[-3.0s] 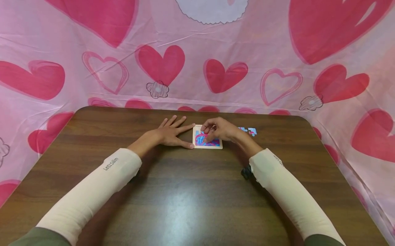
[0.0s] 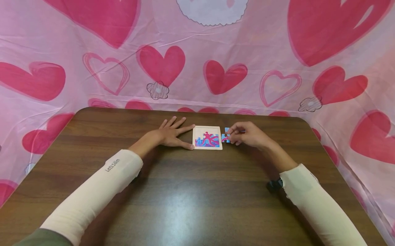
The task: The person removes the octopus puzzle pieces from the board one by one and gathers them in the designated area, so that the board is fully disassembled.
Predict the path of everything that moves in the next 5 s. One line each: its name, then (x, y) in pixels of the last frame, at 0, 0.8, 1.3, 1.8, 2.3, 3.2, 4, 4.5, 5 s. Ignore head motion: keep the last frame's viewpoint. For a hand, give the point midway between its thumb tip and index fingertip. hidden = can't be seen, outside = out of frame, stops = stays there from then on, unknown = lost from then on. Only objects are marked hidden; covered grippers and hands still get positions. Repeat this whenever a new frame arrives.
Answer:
right hand: (229, 137) (233, 139) (235, 139) (233, 136) (220, 136) (208, 139) (207, 139) (207, 138) (209, 134)

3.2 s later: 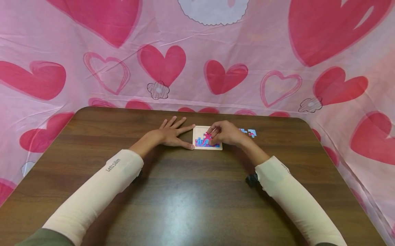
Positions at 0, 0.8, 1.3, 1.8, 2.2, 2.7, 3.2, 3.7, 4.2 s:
mostly red puzzle piece: (207, 137) (207, 137) (207, 136) (208, 135) (208, 135) (209, 137) (213, 135) (221, 136) (233, 136)
right hand: (208, 139) (208, 139) (208, 138) (209, 134) (210, 133) (210, 135) (214, 133) (223, 134) (234, 135)

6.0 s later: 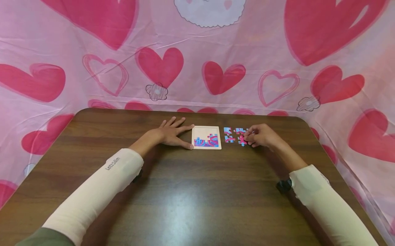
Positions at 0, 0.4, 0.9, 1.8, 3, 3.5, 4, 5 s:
right hand: (245, 138) (242, 136) (228, 136) (217, 139) stops

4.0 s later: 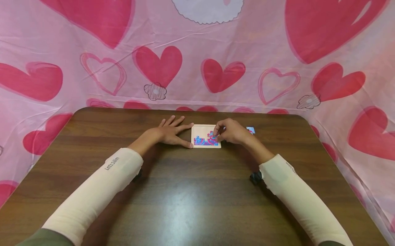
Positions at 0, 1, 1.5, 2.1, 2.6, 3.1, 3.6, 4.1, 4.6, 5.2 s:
light blue and red edge puzzle piece: (212, 135) (213, 134) (221, 131) (234, 132) (248, 132) (253, 137) (253, 140) stops
right hand: (216, 139) (217, 137) (222, 132) (234, 131) (251, 132) (257, 136) (258, 138) (245, 133) (224, 135) (205, 140)

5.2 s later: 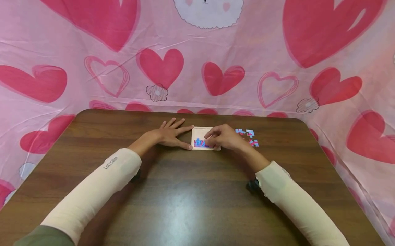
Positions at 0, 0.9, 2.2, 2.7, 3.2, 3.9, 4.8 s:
blue and purple corner puzzle piece: (198, 143) (198, 144) (203, 142) (207, 141) (220, 144) (230, 148) (230, 152)
right hand: (205, 141) (201, 146) (207, 141) (212, 139) (223, 142) (235, 148) (235, 146)

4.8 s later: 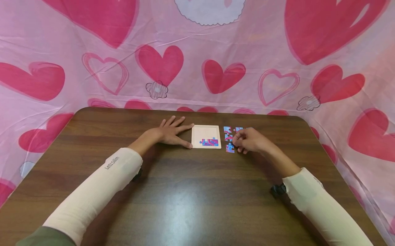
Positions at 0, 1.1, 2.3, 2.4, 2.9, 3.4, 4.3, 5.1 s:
purple, blue and pink edge puzzle piece: (206, 142) (206, 142) (206, 142) (206, 142) (206, 142) (208, 142) (211, 143) (229, 142)
right hand: (235, 144) (211, 142) (210, 145) (210, 144) (210, 142) (210, 141) (215, 142) (233, 142)

